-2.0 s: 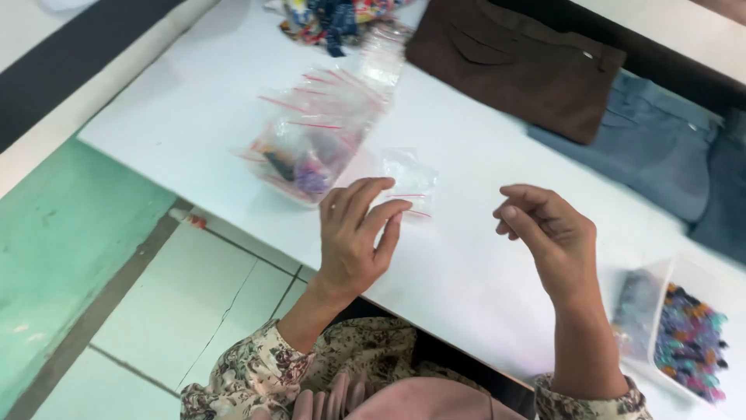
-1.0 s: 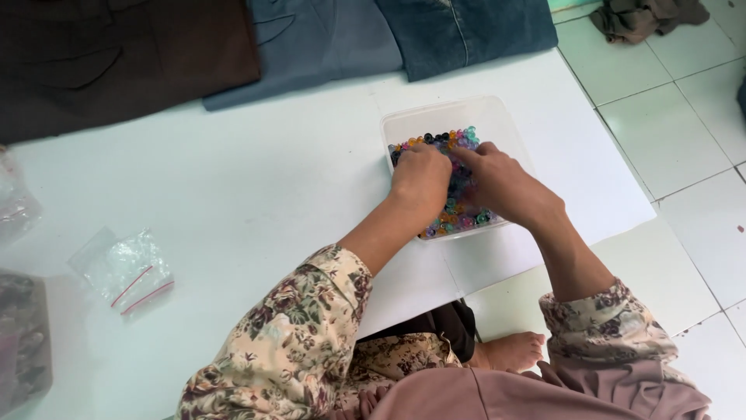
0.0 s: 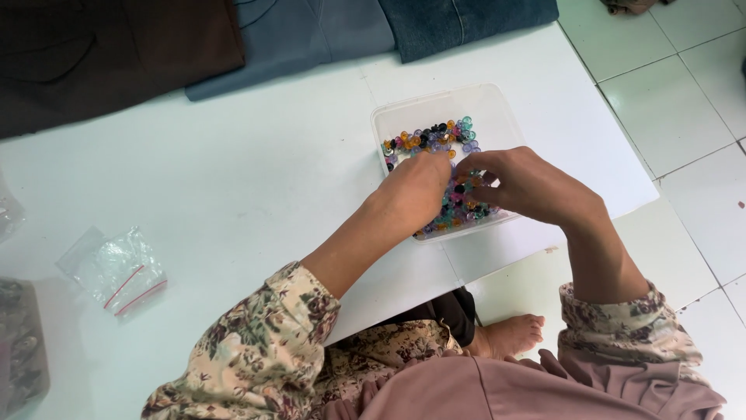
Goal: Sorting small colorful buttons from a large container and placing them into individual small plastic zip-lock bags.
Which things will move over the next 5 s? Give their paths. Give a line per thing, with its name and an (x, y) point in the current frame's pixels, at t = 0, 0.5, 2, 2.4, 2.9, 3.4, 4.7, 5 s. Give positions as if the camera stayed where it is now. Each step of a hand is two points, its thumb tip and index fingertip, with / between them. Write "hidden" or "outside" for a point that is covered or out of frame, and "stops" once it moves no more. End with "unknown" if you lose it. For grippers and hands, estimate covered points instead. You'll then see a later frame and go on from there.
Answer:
left hand: (437, 191)/(431, 182) (428, 188)/(430, 188) (258, 212)/(256, 202) (358, 173)/(361, 167) (404, 172)/(412, 186) (403, 162)/(410, 171) (277, 235)/(265, 219) (379, 191)/(379, 191)
right hand: (473, 198)/(458, 178) (467, 180)/(456, 174) (288, 201)/(276, 194) (409, 171)/(399, 166) (440, 183)/(431, 168) (446, 181)/(437, 173) (300, 222)/(287, 213) (420, 186)/(415, 175)

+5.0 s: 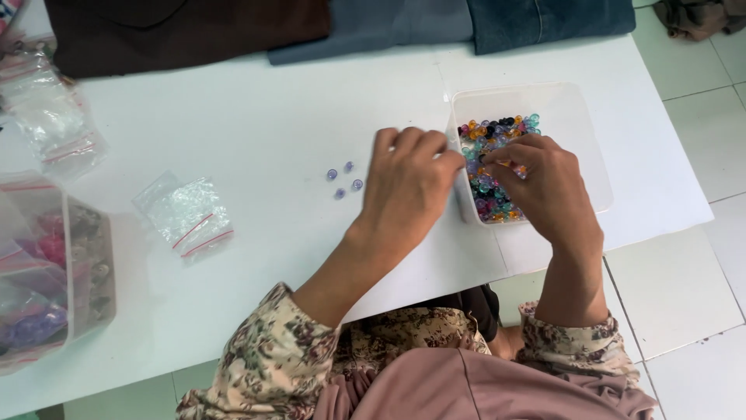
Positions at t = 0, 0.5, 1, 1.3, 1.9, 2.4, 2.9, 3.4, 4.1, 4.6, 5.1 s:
translucent purple button: hidden hidden (412, 175) (346, 226) (348, 222) stops
translucent purple button: hidden hidden (468, 169) (367, 218) (361, 214) stops
translucent purple button: hidden hidden hidden hidden hidden hidden hidden hidden (487, 152) (338, 150) (344, 154)
left hand: (457, 165)/(457, 165) (484, 164)/(486, 170) (409, 183)/(405, 172) (342, 229)/(337, 224) (355, 211)/(346, 199) (494, 180)/(497, 186) (484, 165)/(489, 179) (487, 143)/(489, 146) (318, 157)/(319, 149) (323, 163)/(322, 153) (312, 157)/(309, 145)
right hand: (493, 166)/(490, 155) (503, 189)/(506, 182) (473, 175)/(476, 163) (374, 223)/(369, 213) (378, 212)/(374, 203) (517, 179)/(517, 172) (511, 190)/(508, 179) (512, 175)/(516, 169) (497, 159)/(487, 155) (347, 153)/(340, 142) (364, 171)/(360, 158)

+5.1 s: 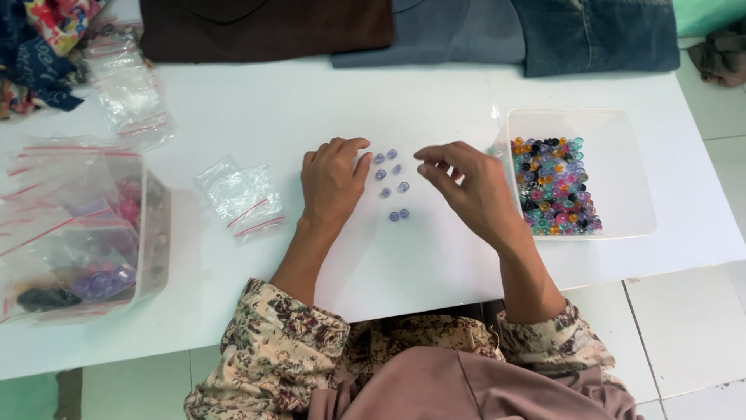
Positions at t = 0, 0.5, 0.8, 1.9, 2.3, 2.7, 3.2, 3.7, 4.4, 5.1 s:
small clear zip-lock bag: (251, 203) (251, 203) (251, 203) (251, 203) (251, 203) (251, 203) (249, 206) (314, 185) (364, 153) (370, 171)
left hand: (366, 155)/(364, 144) (526, 172)/(532, 165) (520, 167)/(525, 177) (399, 249)/(394, 239) (385, 244)/(378, 231) (263, 240)/(240, 220) (254, 247)/(244, 234) (308, 209)/(278, 174) (368, 156)/(358, 160) (396, 199)/(385, 148)
right hand: (422, 171)/(420, 159) (572, 165)/(569, 155) (551, 177)/(546, 166) (432, 239)/(427, 230) (419, 237)/(413, 221) (330, 222)/(322, 213) (266, 205)/(262, 203) (346, 178)/(343, 179) (373, 170)/(379, 157) (387, 187)/(389, 188)

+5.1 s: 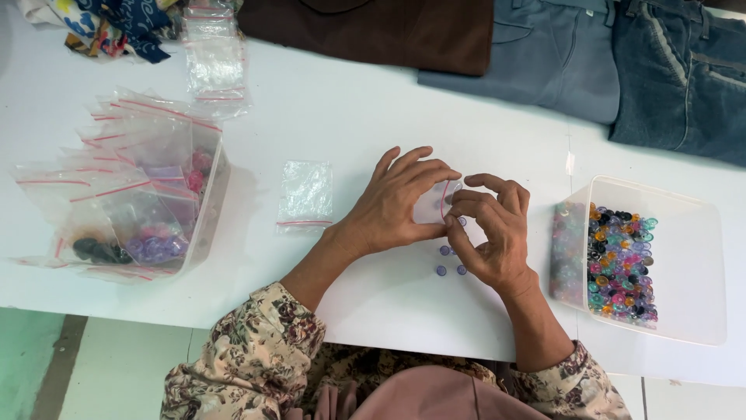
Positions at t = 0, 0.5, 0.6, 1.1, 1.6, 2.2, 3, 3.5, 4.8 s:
small clear zip-lock bag: (436, 198) (425, 190) stops
translucent purple button: (440, 224) (440, 224) (440, 224) (440, 224) (440, 224) (440, 224) (440, 224) (440, 224) (475, 192)
translucent purple button: (459, 222) (459, 222) (459, 222) (459, 222) (459, 222) (459, 222) (459, 222) (459, 222) (478, 190)
translucent purple button: (440, 186) (440, 186) (440, 186) (444, 186) (464, 189) (413, 201) hidden hidden hidden
translucent purple button: (457, 187) (457, 187) (457, 187) (451, 186) (467, 187) (421, 186) hidden hidden hidden
left hand: (454, 232)/(456, 178) (448, 214)/(451, 171) (447, 213)/(450, 167) (445, 214)/(448, 163) (449, 218)/(453, 168) (451, 223)/(455, 169) (446, 212)/(446, 159) (450, 219)/(452, 167) (446, 213)/(449, 163)
right hand: (450, 218)/(451, 220) (484, 189)/(481, 182) (480, 182)/(479, 173) (450, 194)/(447, 182) (465, 194)/(468, 176) (475, 190)/(474, 174) (450, 202)/(449, 192) (462, 199)/(464, 178) (472, 199)/(475, 183)

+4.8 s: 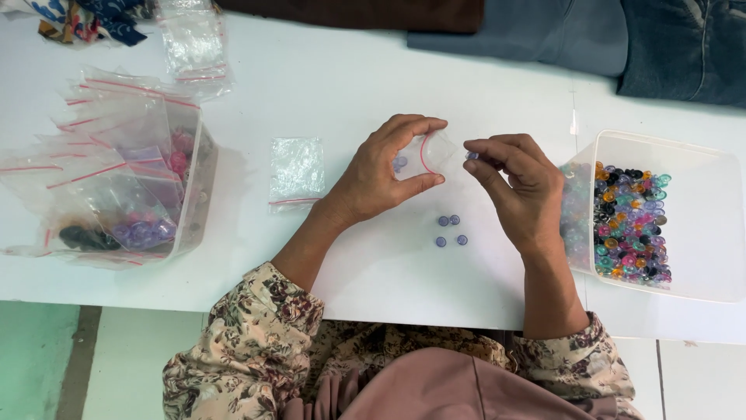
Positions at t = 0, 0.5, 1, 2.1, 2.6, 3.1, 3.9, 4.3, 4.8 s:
small clear zip-lock bag: (421, 155) (427, 161) (399, 133) (435, 177) (412, 142) (418, 158) (412, 160) (405, 158) (428, 147)
translucent purple button: (443, 220) (443, 220) (443, 220) (438, 176) hidden hidden hidden hidden hidden
translucent purple button: (441, 241) (441, 241) (441, 241) (441, 241) (441, 240) (467, 178) hidden hidden hidden
translucent purple button: (462, 239) (462, 239) (462, 239) (462, 239) (453, 241) (473, 178) hidden hidden hidden
left hand: (441, 180)/(440, 126) (446, 187)/(447, 135) (424, 157)/(417, 103) (453, 201)/(459, 148) (436, 172)/(431, 108) (442, 185)/(440, 126) (427, 159)/(436, 117) (406, 128)/(433, 116) (417, 137)/(435, 128)
right hand: (467, 163)/(469, 146) (457, 164)/(459, 145) (448, 229)/(442, 204) (459, 182)/(461, 160) (440, 255)/(435, 230) (464, 187)/(459, 170) (466, 130)/(465, 113) (424, 171)/(436, 128) (425, 163)/(430, 168)

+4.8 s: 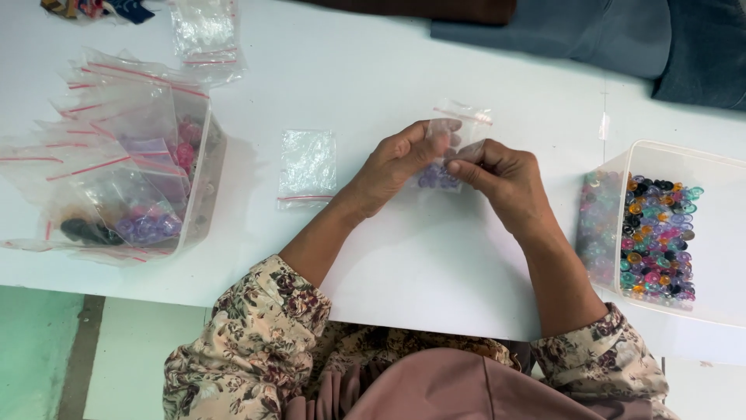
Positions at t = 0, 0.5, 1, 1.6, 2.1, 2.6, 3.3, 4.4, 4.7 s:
small clear zip-lock bag: (451, 149) (476, 134) (480, 143) (477, 128) (479, 143) (463, 147) (458, 159) (349, 150) (212, 101)
left hand: (442, 140)/(461, 130) (452, 177)/(447, 168) (461, 183)/(453, 174) (457, 159)/(448, 155) (457, 161)/(451, 165) (454, 152)/(441, 155) (452, 154)/(445, 153) (188, 180)/(141, 156) (158, 204)/(120, 187)
right hand: (445, 165)/(451, 170) (456, 151)/(463, 155) (444, 162)/(450, 159) (462, 145)/(463, 155) (465, 147)/(465, 151) (485, 135)/(478, 148) (465, 153)/(464, 151) (362, 163)/(361, 161) (218, 112)/(225, 100)

